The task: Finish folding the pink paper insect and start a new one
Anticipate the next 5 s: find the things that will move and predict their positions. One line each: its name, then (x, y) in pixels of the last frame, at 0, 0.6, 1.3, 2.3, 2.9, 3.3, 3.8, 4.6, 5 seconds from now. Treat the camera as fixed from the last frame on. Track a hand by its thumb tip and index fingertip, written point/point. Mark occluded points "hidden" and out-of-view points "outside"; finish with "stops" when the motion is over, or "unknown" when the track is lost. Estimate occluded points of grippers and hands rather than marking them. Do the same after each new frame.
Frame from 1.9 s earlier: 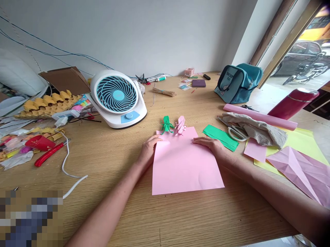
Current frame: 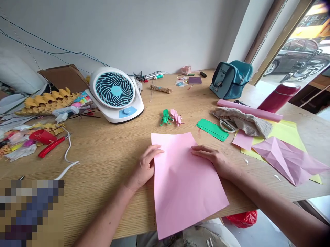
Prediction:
pink paper sheet: (183, 180) (188, 179) (178, 165) (176, 161) (178, 163) (181, 163) (182, 167) (183, 179) (180, 175)
left hand: (156, 160)/(165, 154) (165, 176)/(174, 179) (168, 183)/(168, 179) (165, 178)/(177, 170) (168, 185)/(178, 176) (152, 188)/(165, 170) (151, 180)/(170, 172) (156, 184)/(178, 190) (159, 183)/(169, 181)
right hand: (200, 161)/(190, 155) (201, 159)/(192, 153) (204, 155)/(194, 151) (204, 163)/(194, 164) (220, 177)/(200, 173) (220, 178)/(205, 171) (220, 191)/(205, 183) (221, 176)/(208, 174) (218, 191)/(205, 188)

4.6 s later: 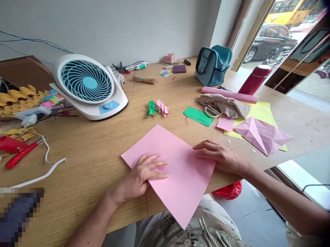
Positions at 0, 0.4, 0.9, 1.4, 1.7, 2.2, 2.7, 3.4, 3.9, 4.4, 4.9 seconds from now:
pink paper sheet: (172, 167) (168, 163) (169, 165) (160, 139) (162, 143) (163, 141) stops
left hand: (146, 176)/(168, 177) (148, 174)/(158, 171) (148, 174)/(154, 168) unknown
right hand: (206, 158)/(195, 158) (204, 172)/(191, 171) (194, 153)/(186, 158) (185, 146)/(193, 151) (187, 145)/(184, 133) (186, 144)/(181, 143) stops

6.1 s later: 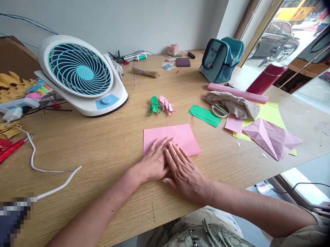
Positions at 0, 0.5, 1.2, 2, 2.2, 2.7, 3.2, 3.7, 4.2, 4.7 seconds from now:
pink paper sheet: (170, 142) (170, 142) (170, 143) (171, 143) (171, 143) (171, 143) (170, 144) (170, 142) (175, 148) (173, 147)
left hand: (172, 164)/(178, 146) (172, 164)/(177, 145) (173, 155)/(178, 145) (161, 152)/(158, 138) (155, 153)/(152, 139) (145, 154)/(141, 140) (139, 150)/(135, 137) (161, 160)/(164, 149) (164, 162)/(171, 157) (160, 164)/(167, 162)
right hand: (162, 181)/(165, 152) (173, 182)/(176, 154) (179, 175)/(179, 150) (181, 179)/(181, 151) (184, 179)/(184, 151) (194, 180)/(193, 153) (199, 161)/(193, 147) (195, 157)/(185, 152) (189, 158)/(183, 155) (197, 150)/(189, 143)

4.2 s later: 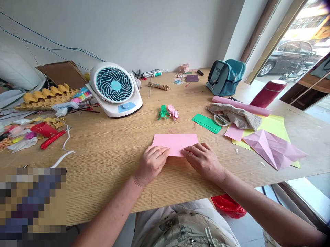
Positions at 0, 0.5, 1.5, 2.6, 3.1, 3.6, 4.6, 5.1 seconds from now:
pink paper sheet: (175, 145) (173, 143) (175, 150) (177, 160) (170, 148) (176, 145) (174, 148) (176, 152)
left hand: (165, 155)/(171, 151) (161, 155)/(166, 152) (174, 171)/(184, 167) (169, 157)/(171, 151) (168, 154)/(168, 147) (166, 153)/(168, 151) (159, 145)/(161, 142) (164, 151)/(164, 153)
right hand: (186, 155)/(182, 152) (195, 149)/(188, 143) (196, 143)/(194, 133) (192, 152)/(193, 131) (187, 152)/(183, 151) (189, 151)/(184, 150) (190, 144)/(190, 134) (189, 145)/(184, 142)

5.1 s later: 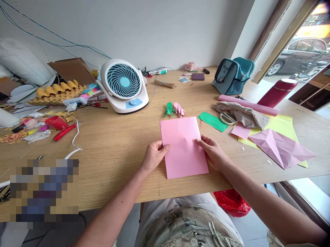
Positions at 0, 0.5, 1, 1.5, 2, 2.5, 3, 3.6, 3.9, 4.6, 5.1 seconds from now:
pink paper sheet: (183, 147) (189, 154) (189, 154) (185, 155) stops
left hand: (172, 145)/(171, 148) (177, 151)/(174, 155) (177, 151)/(173, 155) (172, 152)/(169, 145) (170, 153)/(170, 148) (171, 153)/(175, 146) (168, 153)/(174, 144) (167, 153)/(173, 145) (168, 154)/(173, 144) (168, 154)/(173, 145) (173, 154)/(173, 145)
right hand: (196, 140)/(191, 138) (194, 141)/(192, 143) (193, 142)/(193, 140) (196, 142)/(199, 126) (181, 165)/(172, 155) (181, 165)/(171, 154) (182, 163)/(174, 151) (190, 136)/(191, 129) (186, 131)/(188, 134) (186, 134)/(194, 135) (187, 134)/(195, 135)

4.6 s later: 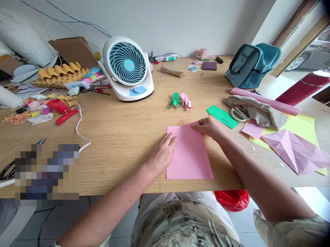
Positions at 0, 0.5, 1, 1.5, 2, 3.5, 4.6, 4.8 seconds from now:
left hand: (172, 147)/(177, 138) (176, 148)/(177, 138) (177, 149)/(180, 138) (178, 150)/(180, 138) (178, 150)/(179, 138) (179, 150)/(179, 137) (185, 161)/(179, 136) (185, 169)/(178, 136)
right hand: (192, 127)/(201, 130) (193, 128)/(202, 130) (193, 128)/(201, 131) (193, 128)/(201, 132) (198, 161)/(214, 164) (200, 169)/(216, 171) stops

